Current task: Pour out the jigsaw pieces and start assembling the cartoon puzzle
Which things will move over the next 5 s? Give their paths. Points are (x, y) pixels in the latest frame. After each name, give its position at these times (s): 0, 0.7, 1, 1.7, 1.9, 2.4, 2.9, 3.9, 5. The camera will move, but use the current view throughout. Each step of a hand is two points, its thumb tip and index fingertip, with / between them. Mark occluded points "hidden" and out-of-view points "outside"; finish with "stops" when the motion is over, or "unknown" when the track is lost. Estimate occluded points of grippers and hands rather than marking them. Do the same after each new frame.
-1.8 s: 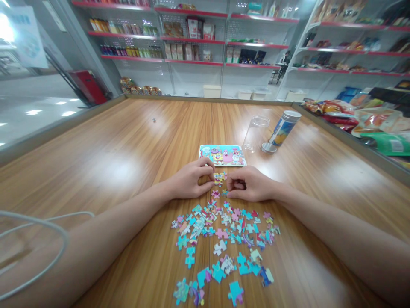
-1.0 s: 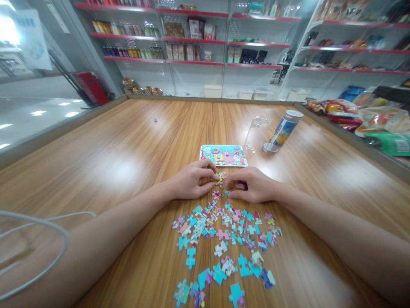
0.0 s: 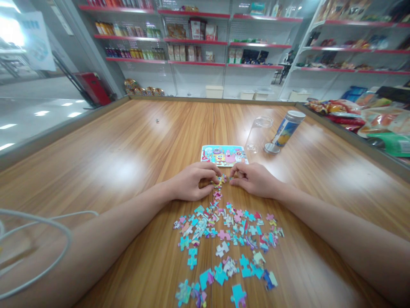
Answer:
left hand: (213, 188)/(219, 187) (213, 187)/(224, 174) (214, 186)/(223, 175) (215, 186)/(222, 176) (215, 187)/(222, 172) (214, 180)/(218, 179) (215, 181)/(219, 178) (203, 175)/(215, 171) (207, 180)/(209, 178)
right hand: (231, 182)/(232, 177) (228, 181)/(231, 177) (233, 181)/(235, 177) (231, 172)/(230, 174) (230, 177)/(224, 177) (231, 181)/(226, 182) stops

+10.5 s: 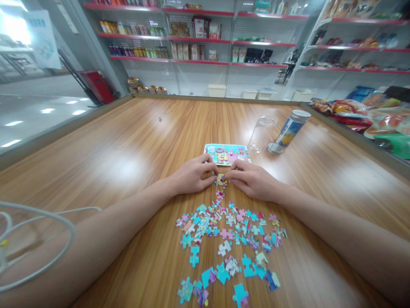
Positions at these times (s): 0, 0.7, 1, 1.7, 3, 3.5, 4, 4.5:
left hand: (216, 178)/(218, 176) (216, 178)/(216, 178) (216, 179)/(214, 179) (223, 182)/(226, 171) (238, 203)/(223, 217) (223, 178)/(224, 177) (232, 215)/(237, 194) (230, 200)/(240, 194)
right hand: (233, 181)/(224, 179) (234, 180)/(226, 180) (234, 180)/(226, 179) (235, 183)/(221, 177) (233, 215)/(225, 207) (231, 183)/(222, 181) (234, 197)/(243, 203) (233, 192)/(243, 198)

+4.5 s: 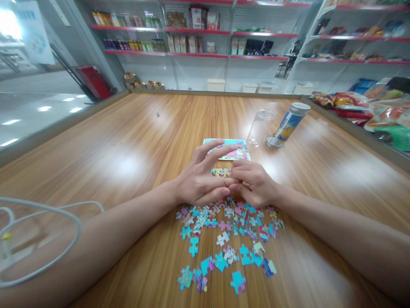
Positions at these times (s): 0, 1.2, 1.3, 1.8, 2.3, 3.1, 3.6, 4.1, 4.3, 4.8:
left hand: (229, 193)/(238, 187) (223, 180)/(242, 158) (222, 185)/(246, 170) (229, 203)/(249, 169) (220, 175)/(240, 158) (208, 165)/(223, 170) (205, 165)/(219, 171) (208, 164)/(216, 170) (208, 167)/(215, 173) (205, 168)/(213, 176)
right hand: (231, 185)/(241, 191) (225, 187)/(231, 192) (223, 195)/(225, 201) (239, 177)/(240, 197) (229, 175)/(235, 185) (231, 167)/(230, 174) (231, 169)/(234, 177) (234, 174)/(227, 174) stops

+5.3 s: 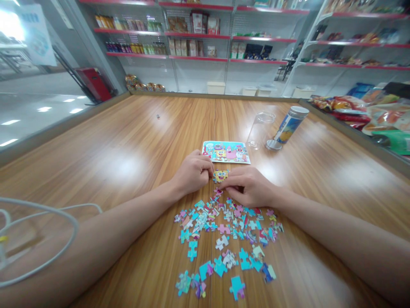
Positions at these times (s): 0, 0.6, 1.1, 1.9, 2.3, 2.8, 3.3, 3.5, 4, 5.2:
bright pink puzzle piece: (218, 192) (222, 190) (222, 191) (223, 194) (223, 200) stops
right hand: (231, 188)/(220, 191) (229, 188)/(226, 187) (227, 191)/(223, 190) (230, 190)/(226, 191) (234, 198)/(228, 201) (234, 198)/(233, 202) (229, 189)/(232, 192) (233, 176)/(252, 187) (230, 189)/(249, 195) (227, 205)/(226, 198)

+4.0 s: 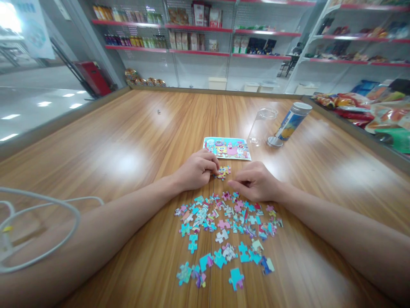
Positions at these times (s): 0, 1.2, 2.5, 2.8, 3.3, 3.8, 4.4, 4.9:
bright pink puzzle piece: (226, 196) (225, 195) (231, 170) stops
right hand: (231, 185)/(250, 191) (228, 200)/(227, 193) (234, 169)/(232, 169) (241, 161)/(237, 152) (238, 170)/(234, 169) (236, 169)/(236, 168) (235, 182)/(233, 182) (241, 210)/(239, 204)

